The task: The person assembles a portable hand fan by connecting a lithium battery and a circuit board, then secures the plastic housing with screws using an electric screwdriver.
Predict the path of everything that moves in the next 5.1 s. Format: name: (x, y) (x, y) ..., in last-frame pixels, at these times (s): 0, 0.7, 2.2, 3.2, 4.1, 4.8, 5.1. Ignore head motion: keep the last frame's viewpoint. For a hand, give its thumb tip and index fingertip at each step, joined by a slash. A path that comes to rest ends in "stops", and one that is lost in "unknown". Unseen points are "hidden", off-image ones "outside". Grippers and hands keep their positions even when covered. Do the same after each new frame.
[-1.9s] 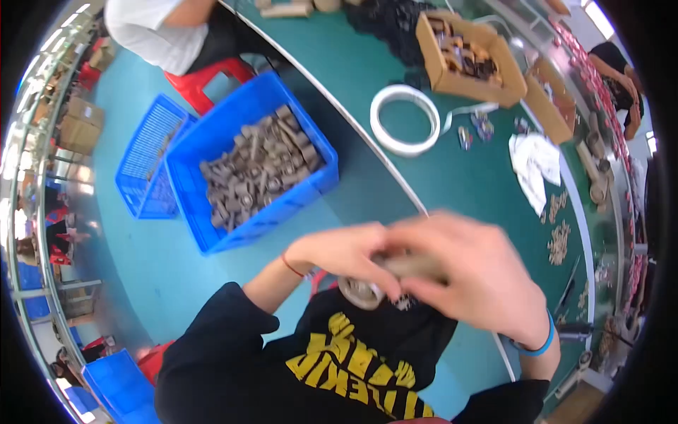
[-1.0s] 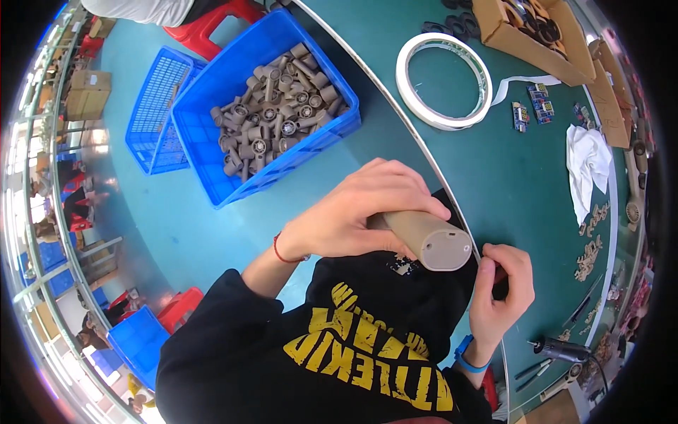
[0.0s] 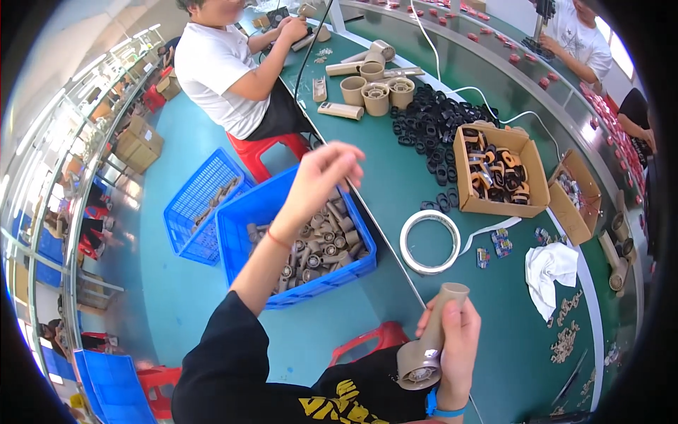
beige handheld fan: (432, 341) (436, 331) (517, 411) (464, 409) (435, 412) (453, 392) (462, 400)
black electric screwdriver: (555, 423) (555, 423) (555, 423) (555, 423) (568, 384) (552, 412) outside
left hand: (350, 157)/(359, 158) (293, 82)/(293, 77) (505, 362)/(512, 352) outside/(476, 411) outside/(434, 422) (476, 403)/(489, 387) (477, 415)/(485, 409)
right hand: (451, 297)/(430, 305) (436, 314)/(428, 317) outside/(525, 392) (541, 420)/(557, 415) unknown

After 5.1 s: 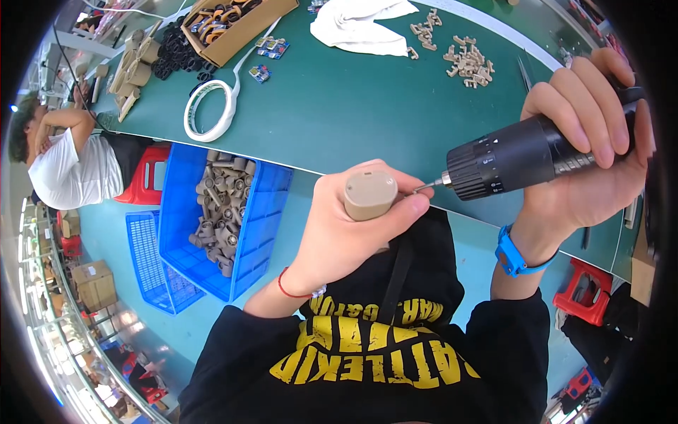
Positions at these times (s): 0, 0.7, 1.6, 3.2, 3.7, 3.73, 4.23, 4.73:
beige handheld fan: (370, 204) (386, 218) (384, 242) (375, 162) (335, 90) (436, 113) (555, 73) (553, 122)
black electric screwdriver: (527, 153) (564, 199) (557, 227) (576, 157) stops
left hand: (417, 207)/(421, 192) (433, 241)/(424, 199) (438, 254)/(419, 248) (295, 84)/(324, 113) (308, 164)/(366, 115) (403, 218)/(429, 157) (273, 306)/(273, 225) (377, 261)/(404, 229)
right hand: (637, 119)/(616, 81) (643, 246)/(641, 207) (631, 249)/(637, 232) (579, 107)/(576, 107) (505, 150)/(426, 117) (513, 141)/(425, 109) (558, 95)/(517, 70) (569, 134)/(529, 89)

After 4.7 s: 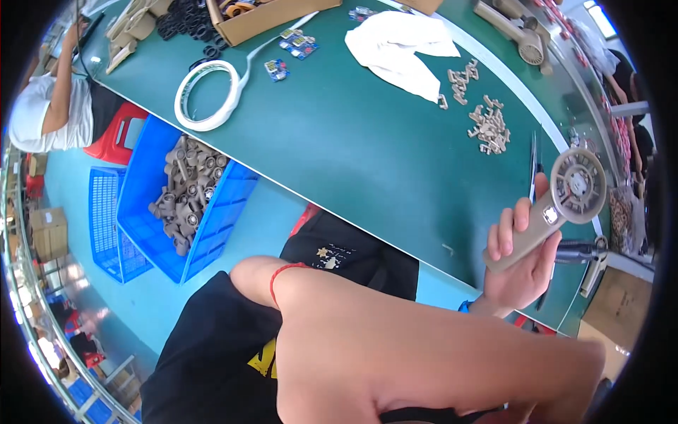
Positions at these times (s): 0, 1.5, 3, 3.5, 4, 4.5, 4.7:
left hand: (433, 389)/(447, 357) (481, 231)/(461, 242) (484, 254)/(471, 239) (462, 256)/(462, 235) unknown

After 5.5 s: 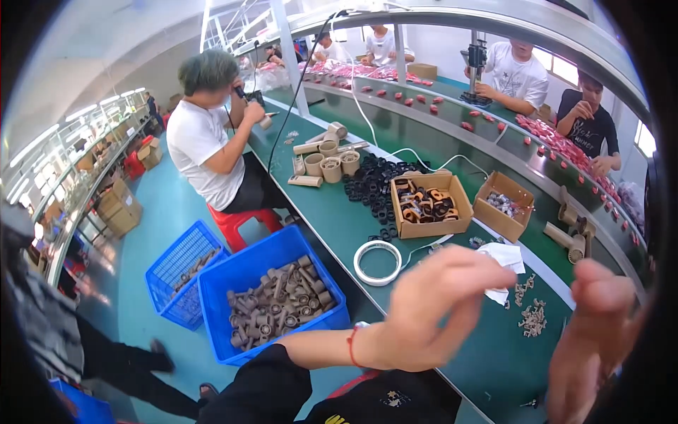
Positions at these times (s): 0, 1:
left hand: (471, 293)/(499, 275) (501, 362)/(506, 355)
right hand: (566, 362)/(616, 251) (559, 242)/(562, 229)

